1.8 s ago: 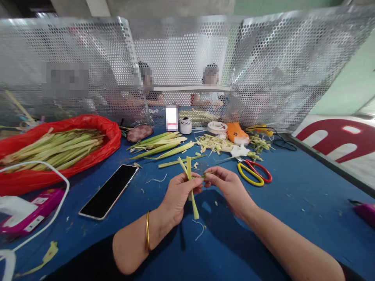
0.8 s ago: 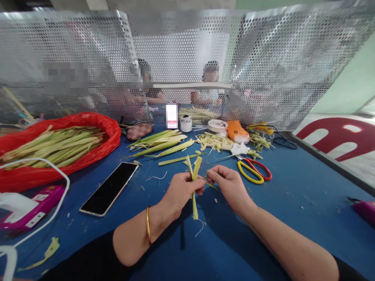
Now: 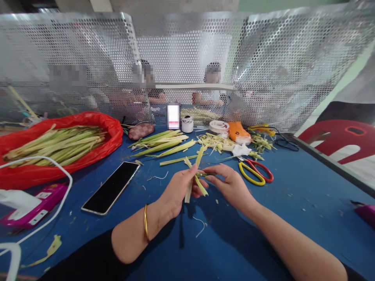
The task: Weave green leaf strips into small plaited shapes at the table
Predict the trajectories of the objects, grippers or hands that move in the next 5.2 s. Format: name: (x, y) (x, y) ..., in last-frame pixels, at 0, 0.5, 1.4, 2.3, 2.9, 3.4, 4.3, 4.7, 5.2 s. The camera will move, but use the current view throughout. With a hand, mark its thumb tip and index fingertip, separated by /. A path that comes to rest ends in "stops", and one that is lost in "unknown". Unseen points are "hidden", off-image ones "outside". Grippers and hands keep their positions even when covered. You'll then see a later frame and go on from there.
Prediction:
cross-shaped woven green leaf strips: (194, 173) (204, 178) (208, 186) (197, 170) (201, 177) (208, 193) (204, 181) (203, 182) (207, 188)
left hand: (200, 164)/(205, 175) (205, 172)/(211, 174) (213, 181)/(214, 189) (201, 171)/(201, 168) (205, 174)/(206, 173) (212, 190)/(215, 195) (206, 176)/(212, 180) (208, 178)/(208, 184) (209, 190)/(211, 199)
right hand: (207, 176)/(203, 176) (206, 176)/(201, 181) (209, 174)/(206, 178) (196, 187)/(198, 199) (218, 169)/(215, 167) (213, 172)/(214, 176) (207, 183)/(203, 187) (208, 183)/(203, 182) (211, 182)/(208, 185)

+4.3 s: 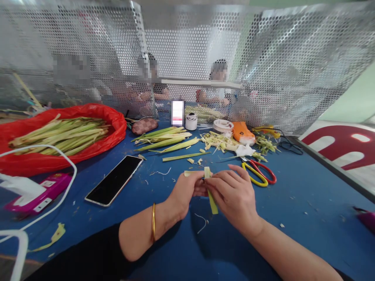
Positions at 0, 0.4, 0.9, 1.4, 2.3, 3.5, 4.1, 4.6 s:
cross-shaped woven green leaf strips: (207, 178) (207, 180) (210, 186) (208, 182) (205, 172) (208, 173) stops
left hand: (210, 174)/(216, 178) (212, 176)/(212, 182) (213, 187)/(214, 197) (213, 180)/(216, 187) (207, 173)/(211, 174) (211, 176)/(212, 172) (210, 175)/(211, 172) (208, 177)/(210, 174)
right hand: (211, 180)/(207, 184) (212, 181)/(207, 179) (215, 180)/(212, 182) (219, 179)/(214, 179) (216, 180)/(207, 181) (211, 174)/(215, 176) (216, 170)/(215, 172) (214, 175)/(216, 182)

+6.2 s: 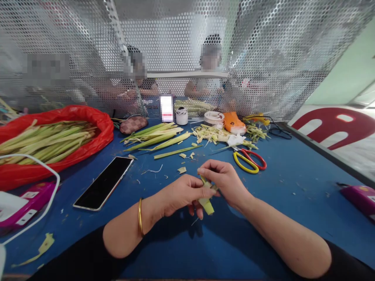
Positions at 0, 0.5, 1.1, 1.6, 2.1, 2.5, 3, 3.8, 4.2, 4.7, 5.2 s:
cross-shaped woven green leaf strips: (208, 191) (210, 200) (188, 168) (190, 169) (197, 164) (196, 165) (191, 163) (196, 168) (197, 171) (203, 181) (200, 179)
left hand: (217, 189)/(215, 201) (223, 204)/(224, 214) (193, 157)/(199, 160) (196, 157)/(200, 166) (207, 168)/(205, 158) (202, 165)/(203, 158) (198, 161)/(199, 158) (203, 171)/(199, 169) (206, 175)/(200, 174) (208, 173)/(209, 183) (207, 168)/(205, 182)
right hand: (199, 169)/(204, 176) (197, 174)/(202, 179) (186, 184)/(187, 182) (189, 182)/(190, 187) (193, 174)/(192, 183) (195, 176)/(198, 189) (197, 167)/(200, 177) (200, 170)/(208, 177) (200, 166)/(202, 170) (206, 164)/(208, 169) (200, 166)/(203, 173)

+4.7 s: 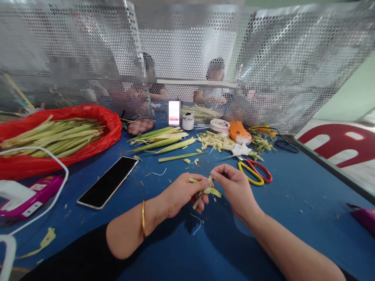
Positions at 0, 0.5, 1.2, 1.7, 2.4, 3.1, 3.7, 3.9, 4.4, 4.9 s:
cross-shaped woven green leaf strips: (208, 188) (205, 187) (206, 187) (198, 175) (196, 176) (211, 203) (212, 207) (213, 206) (200, 172) (200, 172)
left hand: (213, 181)/(213, 191) (213, 176)/(210, 190) (212, 189)/(212, 195) (210, 173)/(201, 184) (204, 176)/(196, 179) (221, 199)/(211, 209) (217, 203)/(203, 213) (219, 204)/(207, 215) (209, 172)/(205, 179) (208, 174)/(204, 180)
right hand: (211, 171)/(213, 177) (206, 173)/(208, 180) (209, 171)/(207, 180) (201, 179)/(204, 192) (202, 181)/(211, 192) (204, 185)/(208, 189) (209, 177)/(212, 183) (208, 175)/(212, 182) (202, 180)/(207, 196) (205, 175)/(209, 197)

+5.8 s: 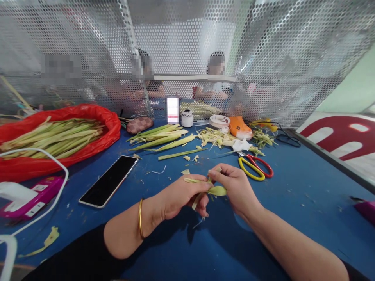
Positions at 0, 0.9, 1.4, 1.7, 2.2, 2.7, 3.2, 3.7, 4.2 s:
cross-shaped woven green leaf strips: (208, 187) (202, 165) (199, 167) (198, 166) (197, 165) (200, 170) (198, 170) (200, 183) (202, 185)
left hand: (217, 183)/(211, 191) (209, 170)/(211, 164) (209, 168)/(210, 165) (206, 168)/(205, 162) (199, 163)/(199, 171) (209, 169)/(201, 180) (205, 169)/(199, 179) (208, 171)/(207, 186) (212, 177)/(208, 186)
right hand: (208, 170)/(213, 180) (197, 178)/(197, 190) (198, 185)/(200, 192) (196, 184)/(199, 193) (207, 173)/(210, 177) (203, 177)/(207, 195) (201, 180)/(203, 197) (206, 170)/(209, 178) (205, 170)/(210, 180)

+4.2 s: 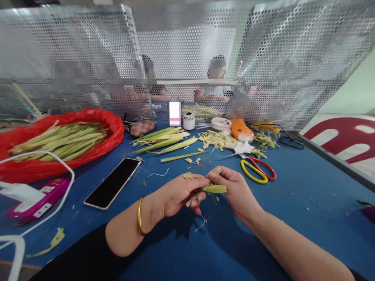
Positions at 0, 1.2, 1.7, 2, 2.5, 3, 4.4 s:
cross-shaped woven green leaf strips: (204, 187) (207, 177) (212, 203) (210, 198) (215, 200) (203, 172) (202, 172)
left hand: (214, 179)/(210, 188) (212, 181)/(214, 185) (222, 199)/(221, 207) (219, 196)/(222, 203) (224, 196)/(218, 210) (207, 167)/(206, 179) (206, 175)/(206, 173)
right hand: (207, 173)/(212, 182) (216, 166)/(215, 169) (206, 187)/(210, 187) (208, 177)/(216, 182) (208, 174)/(217, 181) (210, 169)/(213, 184) (206, 177)/(209, 192)

